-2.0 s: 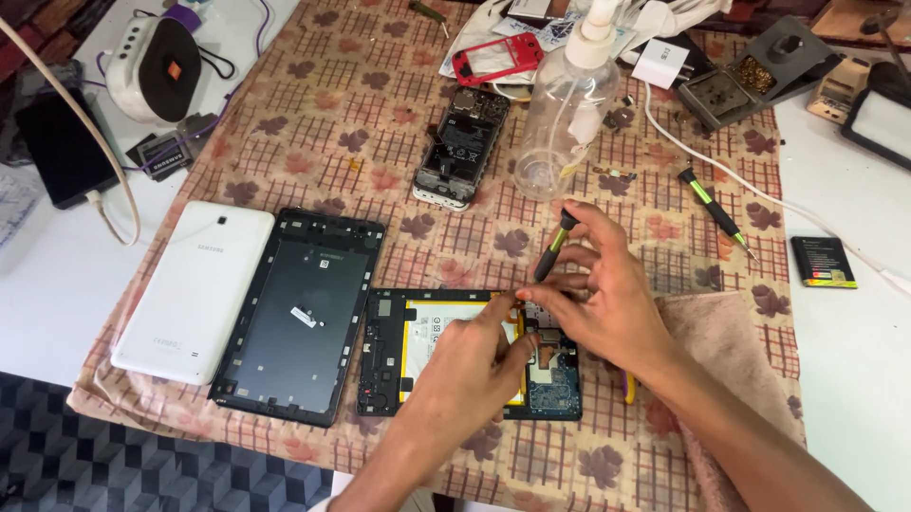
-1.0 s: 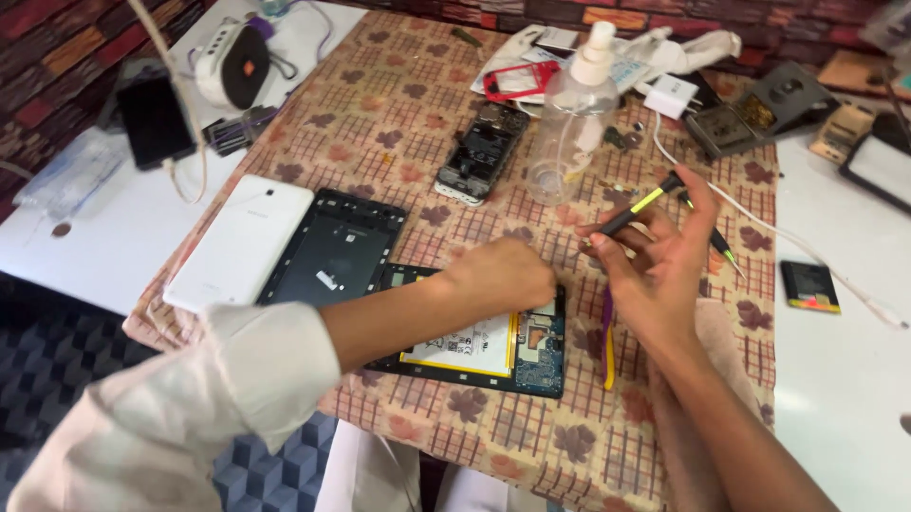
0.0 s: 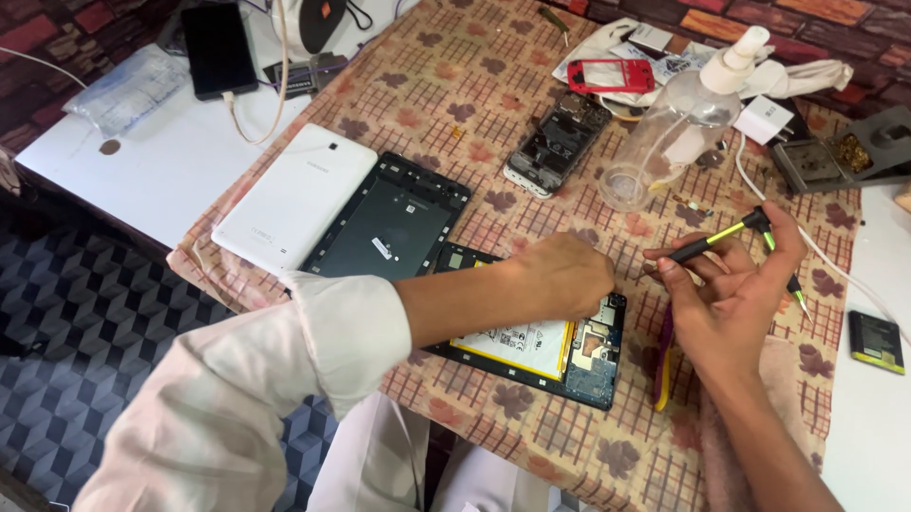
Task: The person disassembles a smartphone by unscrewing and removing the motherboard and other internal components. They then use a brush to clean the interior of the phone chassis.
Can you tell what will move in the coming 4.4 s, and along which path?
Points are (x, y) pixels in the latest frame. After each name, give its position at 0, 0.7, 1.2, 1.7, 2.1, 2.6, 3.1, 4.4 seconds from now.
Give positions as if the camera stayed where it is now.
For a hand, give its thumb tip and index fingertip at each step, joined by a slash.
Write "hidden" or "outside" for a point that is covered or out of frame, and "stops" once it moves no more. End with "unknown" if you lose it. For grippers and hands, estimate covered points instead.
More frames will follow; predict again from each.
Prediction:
black and green precision screwdriver: (707, 242) (709, 245) (677, 274) (670, 272) (673, 270) (665, 271) (689, 254) (640, 256)
left hand: (581, 298)/(577, 285) (584, 290)/(576, 287) (582, 296)/(581, 283) (588, 305)/(581, 287) (591, 296)/(582, 286) (588, 288)/(591, 282) (576, 283)/(594, 278) (575, 290)/(572, 279)
right hand: (670, 262)/(760, 212) (672, 270)/(760, 213) (656, 308)/(696, 224) (648, 310)/(686, 229) (650, 307)/(691, 227) (643, 305)/(683, 229) (655, 272)/(726, 233) (617, 284)/(667, 215)

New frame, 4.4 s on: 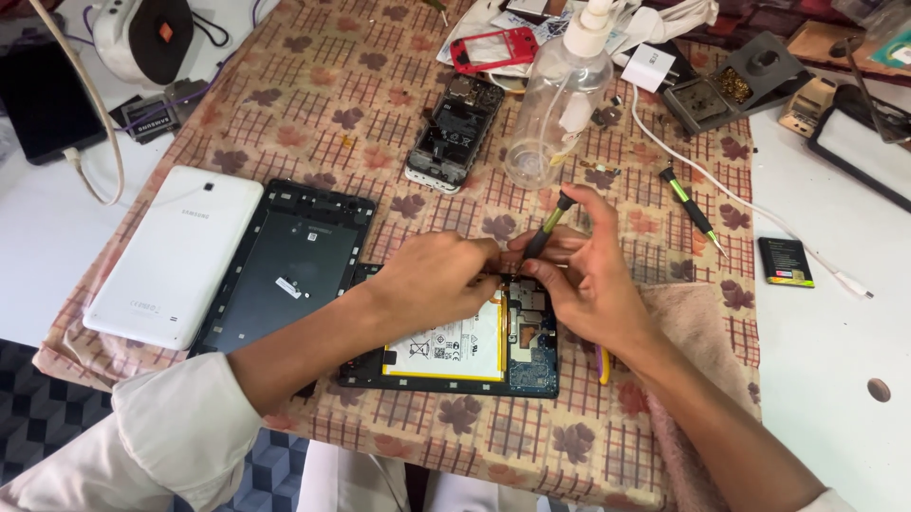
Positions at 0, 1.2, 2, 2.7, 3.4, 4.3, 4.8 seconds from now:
black and green precision screwdriver: (544, 233) (565, 224) (568, 261) (571, 253) (570, 267) (568, 259) (563, 260)
left hand: (489, 280)/(486, 268) (506, 282)/(503, 274) (269, 285)/(255, 275) (483, 348)/(476, 305) (511, 352)/(505, 292) (531, 349)/(516, 288) (540, 343)/(529, 315)
right hand: (529, 265)/(560, 187) (542, 258)/(593, 178) (562, 301)/(568, 216) (564, 288)/(581, 206) (556, 297)/(563, 230) (562, 292)/(572, 215) (555, 293)/(569, 219)

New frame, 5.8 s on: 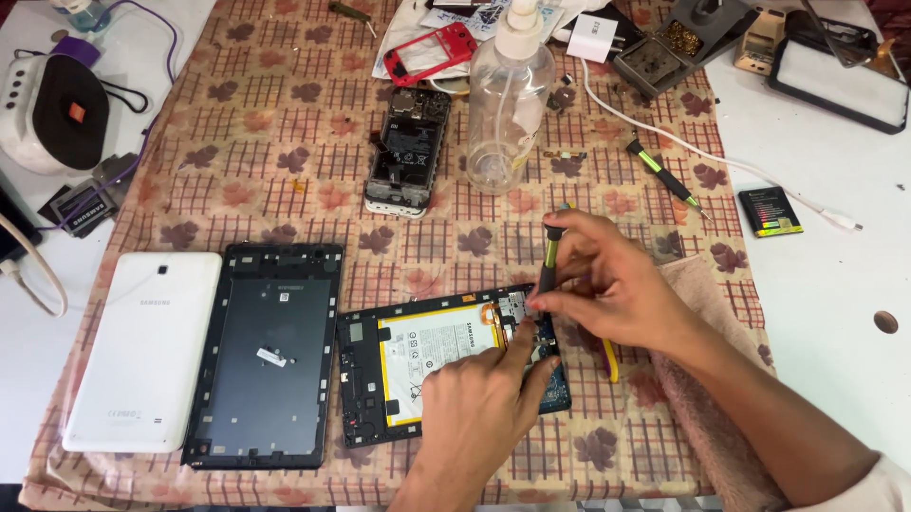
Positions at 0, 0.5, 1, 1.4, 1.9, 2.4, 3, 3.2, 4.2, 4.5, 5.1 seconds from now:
black and green precision screwdriver: (548, 266) (542, 271) (543, 274) (552, 261) (575, 247) (577, 232) (573, 241) (567, 242) (591, 247) (593, 246) (566, 261)
left hand: (553, 365)/(521, 323) (550, 359)/(523, 330) (542, 362)/(523, 333) (537, 352)/(519, 335) (555, 343)/(539, 315) (361, 339)/(361, 323) (276, 348)/(261, 343) (431, 387)/(399, 345) (519, 357)/(503, 280) (522, 361)/(504, 282) (517, 367)/(518, 302)
right hand: (546, 302)/(546, 217) (538, 317)/(538, 225) (540, 307)/(532, 225) (546, 304)/(553, 211) (558, 290)/(586, 187) (561, 270)/(598, 176) (557, 279)/(589, 188) (550, 279)/(587, 192) (569, 264)/(622, 201) (569, 263)/(623, 200) (547, 288)/(578, 221)

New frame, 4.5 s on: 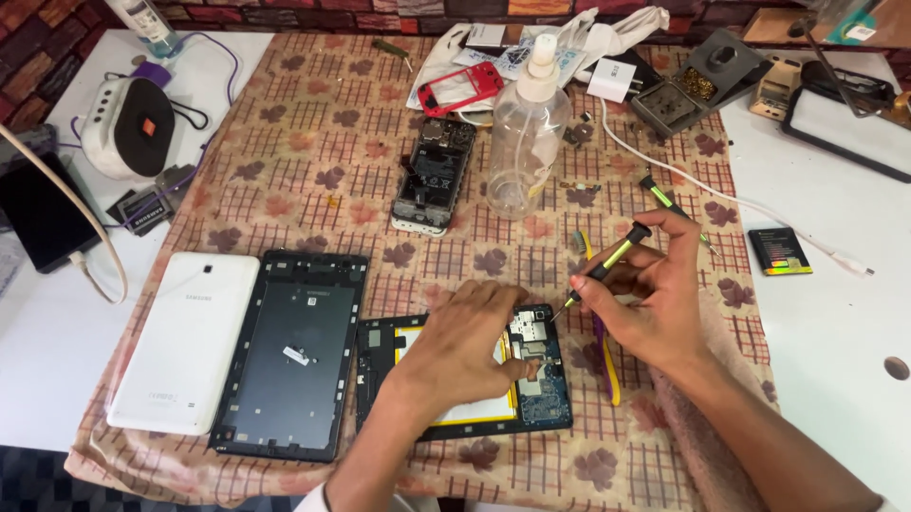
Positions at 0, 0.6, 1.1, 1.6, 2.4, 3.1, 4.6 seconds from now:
black and green precision screwdriver: (605, 265) (580, 278) (584, 272) (583, 275) (603, 258) (587, 322) (637, 367)
left hand: (532, 372)/(519, 295) (527, 377)/(530, 315) (521, 350)/(526, 299) (528, 374)/(526, 315) (579, 381)/(521, 314) (539, 428)/(480, 317) (531, 383)/(489, 298)
right hand: (582, 280)/(636, 222) (560, 303)/(592, 241) (566, 297)/(601, 228) (565, 300)/(600, 236) (581, 275)/(625, 222) (557, 324)/(593, 317) (591, 312)/(578, 305)

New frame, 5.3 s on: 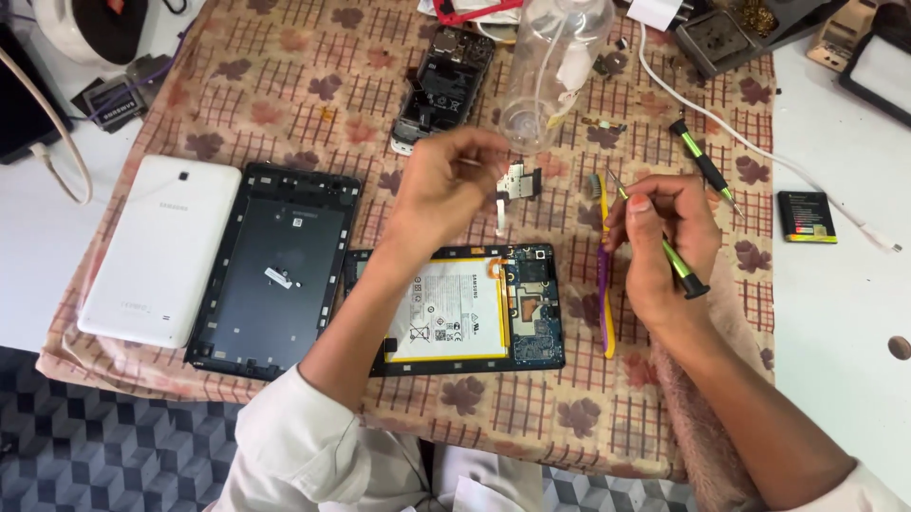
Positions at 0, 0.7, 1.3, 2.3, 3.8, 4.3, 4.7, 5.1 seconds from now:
black and green precision screwdriver: (669, 253) (646, 267) (606, 233) (598, 236) (611, 235) (618, 229) (619, 229) (626, 230)
left hand: (500, 172)/(506, 144) (522, 351)/(510, 244) (499, 297)/(500, 241) (472, 241)/(491, 219) (494, 293)/(518, 277) (479, 311)/(522, 300) (505, 300)/(514, 293) (534, 362)/(504, 294)
right hand: (636, 204)/(636, 196) (604, 249)/(590, 248) (590, 252)/(583, 241) (578, 255)/(571, 246) (589, 248)/(583, 245) (599, 240)/(592, 235) stops

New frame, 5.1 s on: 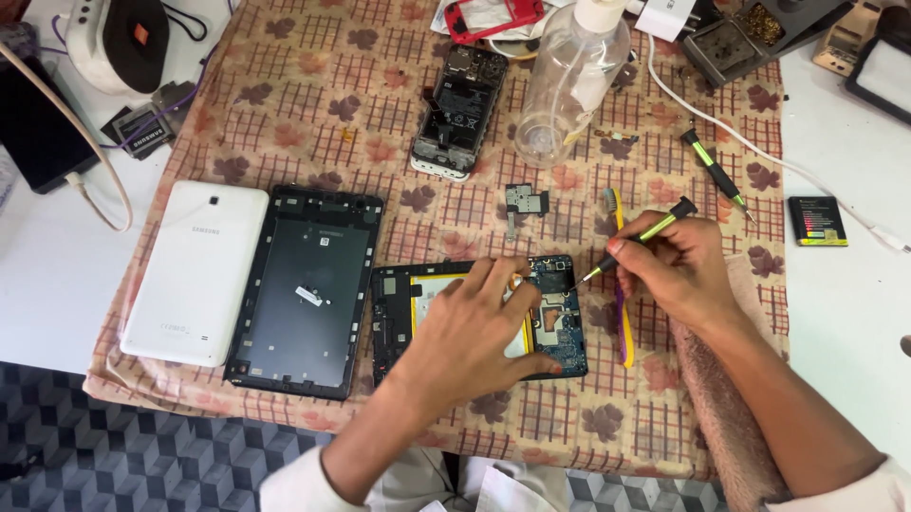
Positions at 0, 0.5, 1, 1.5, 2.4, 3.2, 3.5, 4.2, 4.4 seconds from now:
black and green precision screwdriver: (642, 238) (625, 240) (626, 238) (665, 217) (689, 210) (671, 208) (680, 206) (666, 216) (631, 238)
blue motherboard: (557, 323) (557, 323) (557, 323) (558, 322) (466, 254) (434, 187) (484, 183) (512, 201) (512, 201)
left hand: (556, 371)/(524, 304) (559, 385)/(526, 302) (567, 383)/(541, 240) (573, 380)/(558, 248) (448, 266)/(431, 195) (412, 198)/(416, 130) (465, 187)/(472, 120) (516, 311)/(501, 241) (563, 336)/(532, 261)
right hand: (614, 247)/(609, 248) (607, 251)/(599, 254) (609, 246)/(599, 251) (647, 220)/(632, 225) (672, 211)/(657, 214) (651, 203)/(643, 209) (661, 200)/(648, 210) (641, 212)/(633, 221) (603, 246)/(600, 240)

